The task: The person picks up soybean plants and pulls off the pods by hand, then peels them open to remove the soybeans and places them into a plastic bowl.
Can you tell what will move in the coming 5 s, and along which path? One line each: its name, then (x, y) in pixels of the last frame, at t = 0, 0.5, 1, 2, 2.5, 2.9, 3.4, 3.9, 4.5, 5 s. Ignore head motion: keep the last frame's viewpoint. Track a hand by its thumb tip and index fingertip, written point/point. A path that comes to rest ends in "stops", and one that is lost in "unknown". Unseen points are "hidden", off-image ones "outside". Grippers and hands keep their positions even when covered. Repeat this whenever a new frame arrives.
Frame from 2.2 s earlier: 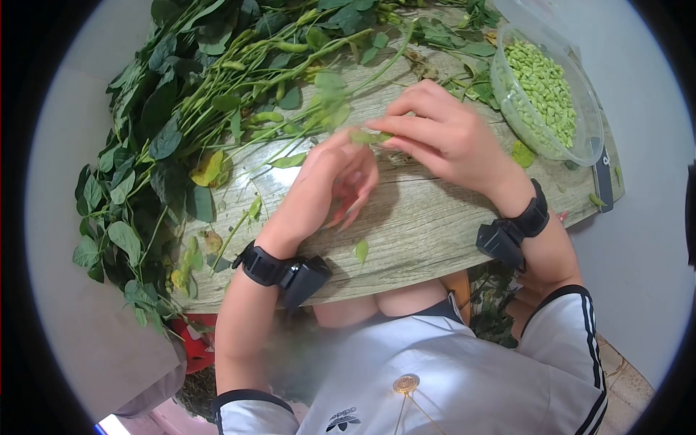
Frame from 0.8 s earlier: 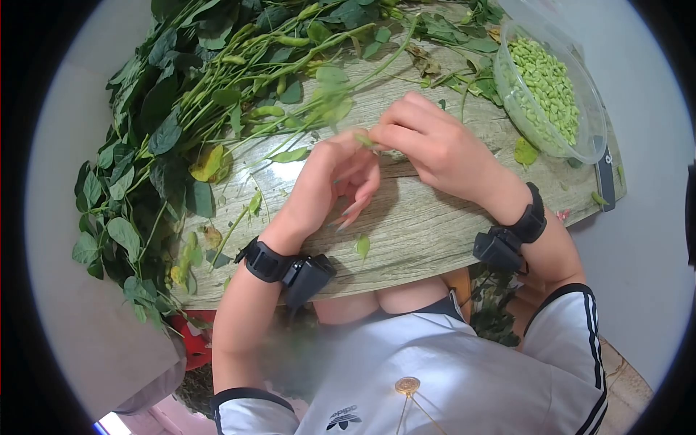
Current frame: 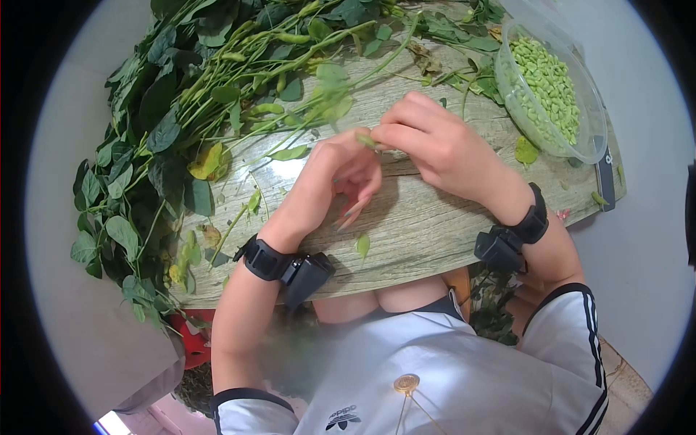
green soybean pod: (368, 141) (348, 92) (351, 100) (364, 94) (355, 99) (354, 93) (361, 111) hidden hidden hidden
left hand: (354, 132)/(384, 152) (328, 86)/(371, 101) (340, 96)/(366, 113) (361, 99)/(375, 121) (349, 104)/(355, 129) (342, 98)/(353, 123) (329, 87)/(344, 108) (352, 90)/(369, 129) (359, 98)/(365, 175) (350, 91)/(378, 164)
right hand: (403, 146)/(380, 136) (385, 99)/(361, 89) (386, 105)/(359, 95) (389, 110)/(374, 98) (388, 106)/(371, 96) (380, 95)/(369, 89) (380, 105)/(373, 114) (393, 53)/(394, 126) (366, 131)/(358, 121) (515, 65)/(517, 51)

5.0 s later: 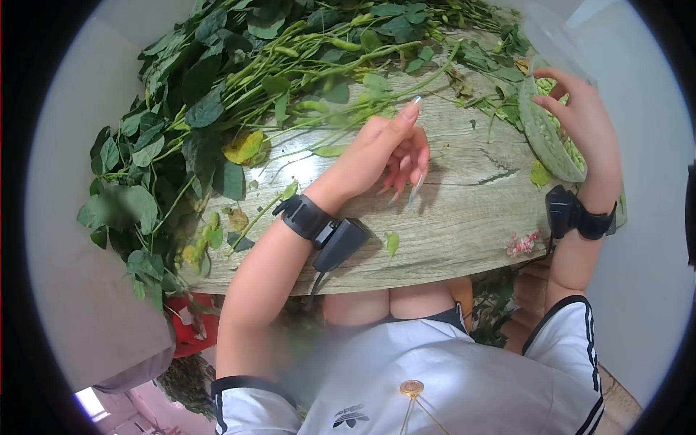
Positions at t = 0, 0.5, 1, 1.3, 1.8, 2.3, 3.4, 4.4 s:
clear plastic bowl of shelled soybeans: (557, 128) (557, 128) (557, 128) (557, 128) (557, 128) (519, 107) (493, 98) (493, 98)
green soybean pod: (346, 45) (346, 45) (345, 46) (344, 47) (415, 116) (406, 107) (393, 136) (381, 131)
left hand: (408, 101)/(419, 169) (354, 82)/(344, 48) (346, 73)/(331, 30) (343, 63)/(308, 27) (401, 104)/(401, 141) (386, 95)/(395, 127) (376, 117)/(397, 138) (370, 125)/(391, 136)
right hand: (538, 97)/(541, 85) (374, 51)/(373, 33) (320, 42)/(334, 20) (338, 46)/(358, 27) (432, 118)/(430, 74) (472, 118)/(478, 94) (395, 149)/(393, 134) (400, 146)/(406, 138)

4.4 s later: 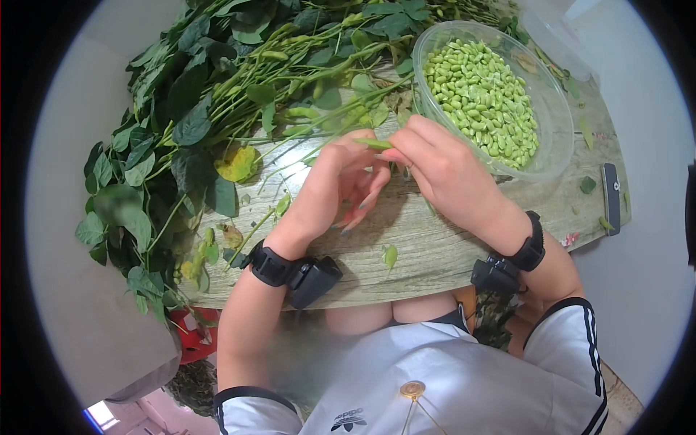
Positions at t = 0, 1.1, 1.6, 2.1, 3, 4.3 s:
green soybean pod: (373, 142) (365, 147) (377, 163) (388, 160) (377, 152) (526, 284)
left hand: (361, 138)/(385, 147) (376, 147)/(382, 153) (386, 173)/(389, 170) (386, 164)/(395, 169) (407, 16)/(434, 32) (307, 81)/(307, 76)
right hand: (395, 158)/(401, 150) (393, 137)/(394, 172) (386, 150)/(393, 178) (390, 146)/(393, 170) (388, 139)/(398, 167) (415, 233)/(448, 291)

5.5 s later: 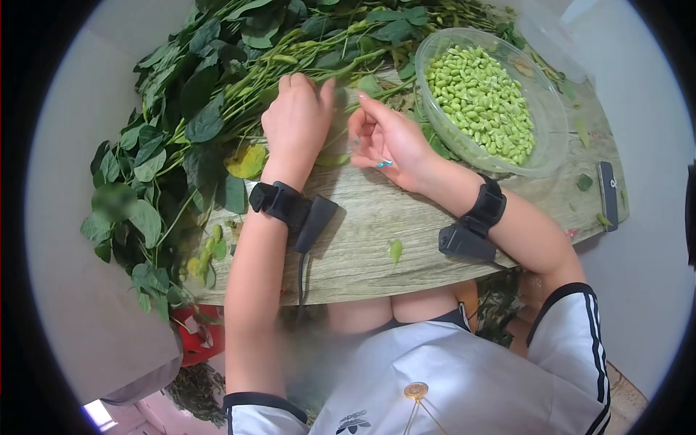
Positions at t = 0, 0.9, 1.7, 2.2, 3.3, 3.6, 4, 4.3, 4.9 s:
green soybean pod: hidden hidden hidden (361, 118) (371, 148) (372, 148) (368, 150) stops
soybean plant stalk with pods: (350, 105) (347, 88) (357, 80) (361, 104) stops
left hand: (327, 91)/(307, 90) (320, 117)/(307, 120) (327, 94)/(335, 63) (352, 116)/(359, 144) (359, 138)/(360, 173) (359, 143)/(365, 168) (353, 140)/(375, 153) (356, 151)/(377, 148) (360, 157)/(378, 162)
right hand: (365, 92)/(357, 133) (319, 101)/(329, 126) (369, 151)/(378, 177) (390, 133)/(376, 104) (395, 162)/(386, 150) (401, 166)/(387, 153) (399, 168)/(391, 157) (401, 168)/(395, 157) (385, 160)/(385, 157)

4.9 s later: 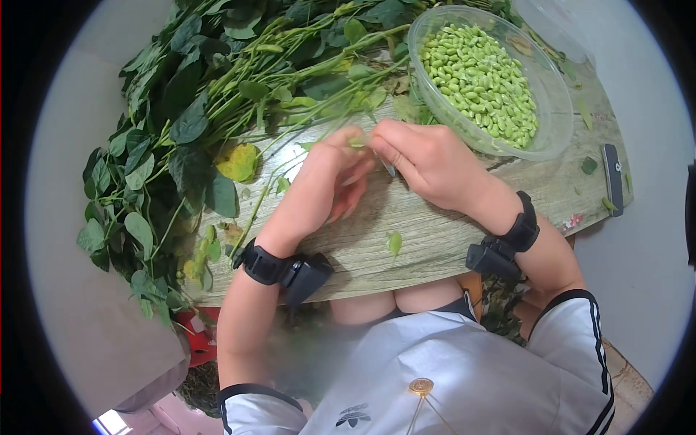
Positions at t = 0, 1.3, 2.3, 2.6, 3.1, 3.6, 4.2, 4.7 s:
green soybean pod: (302, 102) (302, 102) (302, 102) (300, 101) (278, 109) (282, 115) (281, 111) (307, 120)
soybean plant stalk with pods: (350, 89) (350, 89) (350, 89) (348, 90) (308, 121) (300, 117) (304, 116) (321, 97)
left hand: (351, 146)/(372, 150) (321, 110)/(337, 128) (288, 109)/(287, 89) (289, 108)/(282, 91) (284, 111)/(278, 94) (282, 112)/(272, 95) (289, 108)/(271, 97) (266, 100)/(258, 95)
right hand: (379, 148)/(379, 145) (506, 69)/(528, 163) (348, 198)/(382, 243) (342, 172)/(367, 217) (287, 107)/(313, 99) (289, 121)/(313, 114) (296, 110)/(313, 123) (237, 148)/(261, 141)

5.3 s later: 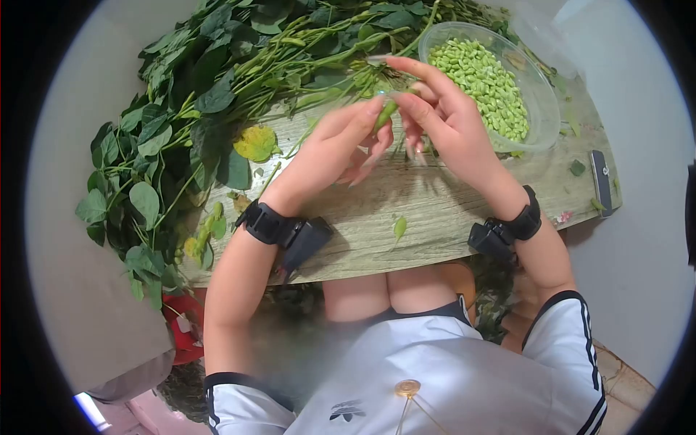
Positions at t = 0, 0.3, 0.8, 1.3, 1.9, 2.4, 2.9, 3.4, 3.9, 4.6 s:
green soybean pod: (385, 113) (399, 84) (391, 127) (380, 130) (376, 133) (395, 147) (400, 144) (404, 142) (391, 142) hidden
left hand: (373, 101)/(387, 139) (376, 101)/(389, 131) (370, 113)/(378, 142) (366, 120)/(387, 140) (370, 131)/(387, 143) (381, 147)/(390, 146) (388, 134)/(383, 151) (402, 149)/(398, 168) (393, 138)/(404, 157) (344, 113)/(354, 124)
right hand: (403, 101)/(387, 65) (404, 107)/(388, 100) (402, 138)/(402, 127) (401, 141)/(402, 131) (392, 137)/(390, 140) (401, 124)/(397, 162) (402, 123)/(413, 165) (407, 113)/(423, 160) (399, 127)/(393, 150) (407, 154)/(411, 184)

